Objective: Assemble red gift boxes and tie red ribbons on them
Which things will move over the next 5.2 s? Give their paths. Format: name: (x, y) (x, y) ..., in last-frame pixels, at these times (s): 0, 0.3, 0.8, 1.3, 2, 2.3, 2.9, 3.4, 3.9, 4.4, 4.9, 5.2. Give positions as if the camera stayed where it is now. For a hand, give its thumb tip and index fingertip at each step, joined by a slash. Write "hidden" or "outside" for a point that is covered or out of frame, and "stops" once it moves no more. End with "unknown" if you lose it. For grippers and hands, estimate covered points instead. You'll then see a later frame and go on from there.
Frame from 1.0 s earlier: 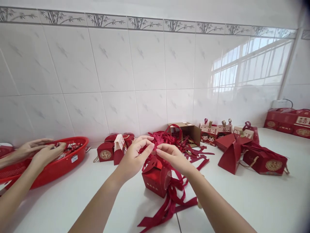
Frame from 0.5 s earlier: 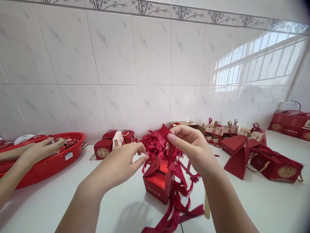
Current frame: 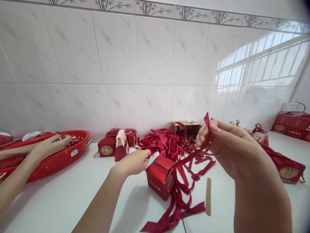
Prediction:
red gift box with gold lettering: (161, 176) (160, 177) (159, 182) (160, 182) (160, 182) (160, 182) (158, 181) (157, 180) (156, 180) (156, 177) stops
red satin ribbon: (198, 152) (177, 165) (164, 169) (154, 163) (148, 161) (149, 161) (150, 162) (157, 165) (155, 163) (155, 159) stops
left hand: (147, 163)/(149, 163) (144, 163)/(150, 158) (144, 169)/(151, 163) (150, 165)/(151, 165) (139, 137)/(137, 140) (153, 155)/(146, 159) (135, 155)/(129, 154) (153, 169)/(147, 166) (148, 169)/(140, 165) (147, 162)/(141, 157) (146, 167)/(134, 164) (144, 158)/(131, 167)
right hand: (207, 127)/(204, 138) (166, 152)/(173, 160) (154, 161)/(158, 166) (153, 161)/(157, 166) (152, 162)/(158, 166) (153, 161)/(158, 165) (169, 159)/(175, 162) (164, 167)/(166, 164) (162, 165)/(163, 157) (163, 158)/(166, 154) (169, 163)/(182, 158) (177, 157)/(187, 156)

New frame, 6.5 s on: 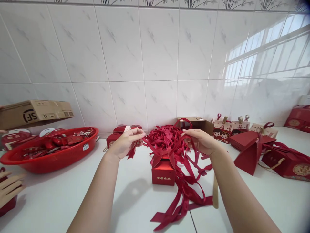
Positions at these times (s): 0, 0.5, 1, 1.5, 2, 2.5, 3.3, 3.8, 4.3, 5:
red gift box with gold lettering: (164, 170) (164, 170) (168, 173) (167, 183) (167, 183) (167, 183) (167, 183) (168, 198) outside outside
red satin ribbon: (163, 153) (164, 154) (165, 154) (166, 159) (166, 133) (161, 142) (165, 170) (165, 169) (167, 173) (166, 182)
left hand: (147, 134)/(143, 136) (149, 138)/(151, 127) (145, 122)/(145, 127) (153, 122)/(154, 130) (167, 131)/(164, 141) (161, 130)/(154, 145) (107, 189)/(97, 198) (158, 172)/(153, 171) (149, 176)/(146, 177) (163, 184)/(170, 178)
right hand: (183, 131)/(184, 137) (180, 126)/(179, 122) (186, 122)/(187, 120) (181, 123)/(182, 116) (167, 137)/(164, 133) (171, 135)/(166, 137) (214, 160)/(216, 165) (174, 168)/(169, 163) (184, 175)/(197, 181) (166, 188)/(177, 197)

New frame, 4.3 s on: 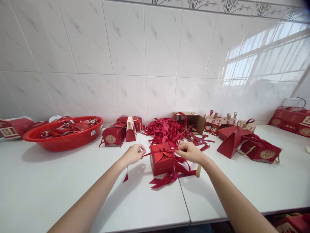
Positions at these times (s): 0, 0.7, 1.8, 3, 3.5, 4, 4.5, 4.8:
red gift box with gold lettering: (162, 161) (162, 161) (162, 161) hidden (222, 153) (225, 145) (232, 140) (233, 141)
red satin ribbon: (162, 151) (161, 154) (160, 150) hidden (224, 144) (227, 138) (235, 134) (236, 135)
left hand: (149, 152)/(146, 154) (159, 156)/(165, 153) (154, 148)/(158, 151) (140, 147)/(133, 144) (142, 150)/(134, 145) stops
right hand: (175, 152)/(184, 156) (161, 157)/(169, 163) (167, 149)/(167, 151) unknown

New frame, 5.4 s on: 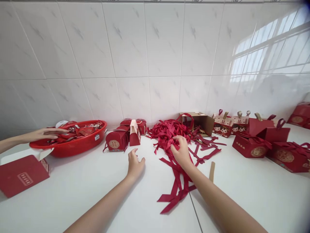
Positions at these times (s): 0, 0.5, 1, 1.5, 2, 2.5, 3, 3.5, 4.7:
dark red leather handle strap: hidden hidden hidden hidden hidden (197, 127) (167, 144) (166, 147) (168, 160)
left hand: (142, 157)/(137, 149) (142, 146)/(137, 140) (143, 147)/(145, 139) (143, 148)/(145, 139) (144, 147)/(145, 139) (148, 146)/(149, 140) (162, 152)/(163, 156) (164, 155)/(162, 160) (166, 161)/(167, 163)
right hand: (175, 145)/(174, 139) (165, 158)/(160, 151) (202, 133)/(203, 127) (195, 130)/(195, 127) (200, 128)/(198, 128) (196, 136)/(195, 131) (174, 155)/(169, 149) (173, 157)/(168, 151) (169, 162)/(169, 163)

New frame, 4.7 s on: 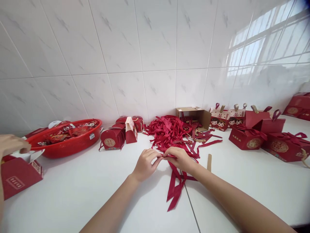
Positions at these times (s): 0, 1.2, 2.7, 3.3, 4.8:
cream and red cartoon couple gift box: (131, 130) (131, 130) (130, 129) (149, 123) (167, 135)
dark red leather handle strap: (164, 156) (162, 151) (167, 157) (166, 118) (168, 116)
left hand: (161, 157)/(162, 159) (161, 154)/(164, 151) (134, 127)/(126, 126) (137, 107)/(123, 95) (152, 108)/(158, 110)
right hand: (164, 158)/(164, 159) (165, 155)/(166, 153) (165, 152)/(166, 152) (167, 118)/(168, 119) (169, 118)/(169, 116)

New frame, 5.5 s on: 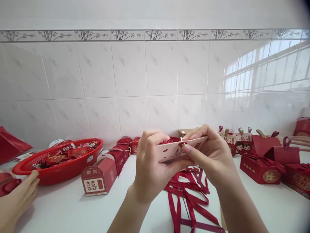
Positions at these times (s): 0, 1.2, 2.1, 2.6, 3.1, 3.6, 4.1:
cream and red cartoon couple gift box: (177, 152) (176, 170) (188, 162) (182, 156) (177, 144) (175, 145) (172, 147)
dark red leather handle strap: (171, 140) (148, 145) (169, 156) (175, 163) (180, 171) (176, 169) (169, 166)
small brass fastener: (182, 141) (176, 159) (179, 155) (179, 154) (180, 153) (181, 152) (179, 153)
left hand: (188, 158)/(170, 141) (146, 137)/(135, 127) (177, 153)/(183, 145) (176, 168)/(183, 156) (173, 159)/(189, 162) (173, 158)/(185, 160) (170, 158)/(176, 149)
right hand: (184, 145)/(193, 143) (179, 162)/(188, 155) (184, 163)/(196, 161) (188, 162)/(200, 161) (188, 155)/(181, 141) (186, 154)/(186, 156) (186, 153)/(181, 162)

